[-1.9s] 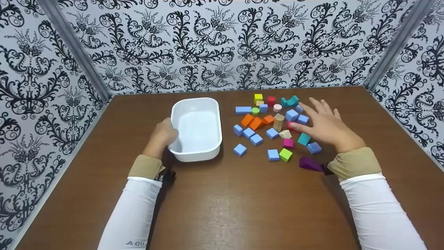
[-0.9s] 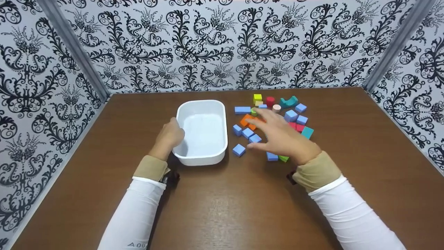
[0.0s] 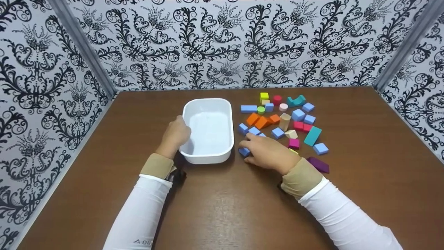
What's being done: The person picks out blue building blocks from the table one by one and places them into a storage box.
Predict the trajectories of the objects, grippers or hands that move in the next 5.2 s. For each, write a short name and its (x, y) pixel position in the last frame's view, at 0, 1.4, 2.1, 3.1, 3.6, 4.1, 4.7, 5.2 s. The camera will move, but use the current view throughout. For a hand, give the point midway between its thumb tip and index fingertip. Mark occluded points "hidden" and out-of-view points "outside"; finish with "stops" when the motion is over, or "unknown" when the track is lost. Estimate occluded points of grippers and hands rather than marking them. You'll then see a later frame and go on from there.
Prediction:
light blue square block: (245, 151) (221, 125) (213, 141) (214, 147) stops
right hand: (243, 158) (217, 130) (211, 146) (213, 151) (213, 150) (212, 144) (223, 124) (246, 115)

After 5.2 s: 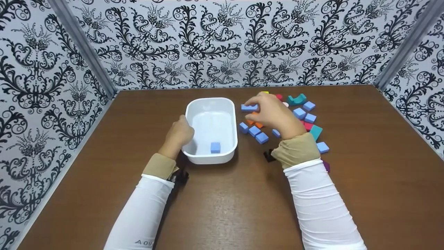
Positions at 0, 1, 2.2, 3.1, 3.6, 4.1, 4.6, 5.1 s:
light blue square block: (254, 131) (254, 131) (252, 129) (248, 119) (234, 120) (213, 133) (206, 142) (210, 145)
right hand: (247, 114) (252, 132) (255, 131) (248, 119) (233, 122) (211, 136) (205, 146) (207, 149)

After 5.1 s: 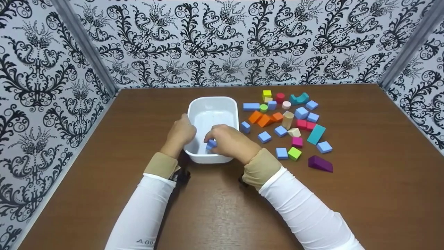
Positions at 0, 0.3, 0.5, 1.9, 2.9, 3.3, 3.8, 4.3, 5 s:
right hand: (209, 148) (210, 149) (211, 149) (211, 148) (221, 121) (234, 112) (251, 119) (247, 125) (245, 131)

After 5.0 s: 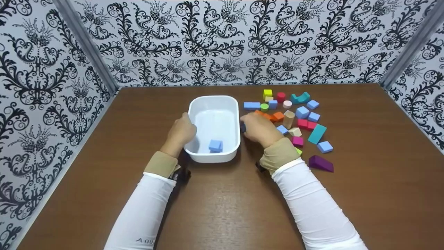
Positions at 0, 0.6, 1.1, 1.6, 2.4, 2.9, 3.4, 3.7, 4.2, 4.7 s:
light blue square block: (243, 126) (244, 126) (245, 125) (247, 122) (237, 119) (226, 125) (219, 130) (219, 132) (220, 138) (220, 139)
right hand: (245, 130) (245, 128) (245, 126) (246, 124) (237, 119) (225, 126) (219, 128) (219, 131) (221, 138) (221, 139)

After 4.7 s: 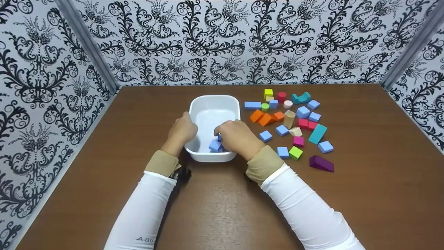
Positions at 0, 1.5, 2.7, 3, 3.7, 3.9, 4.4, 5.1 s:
light blue square block: (266, 136) hidden hidden hidden hidden hidden hidden (253, 129)
right hand: (221, 139) (226, 122) (254, 142) (260, 139) (265, 139) (266, 138) (264, 137) (256, 133)

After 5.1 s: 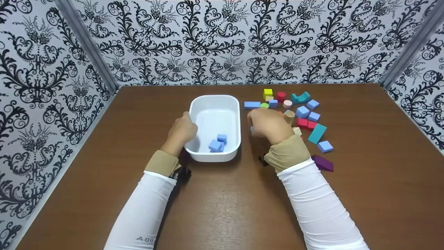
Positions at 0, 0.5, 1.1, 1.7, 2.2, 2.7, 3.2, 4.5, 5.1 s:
light blue square block: (253, 129) (242, 124) (224, 126) (212, 133) (213, 138) stops
right hand: (255, 132) (243, 127) (222, 129) (210, 137) (212, 142) (212, 145) (211, 145) (232, 120) (260, 110)

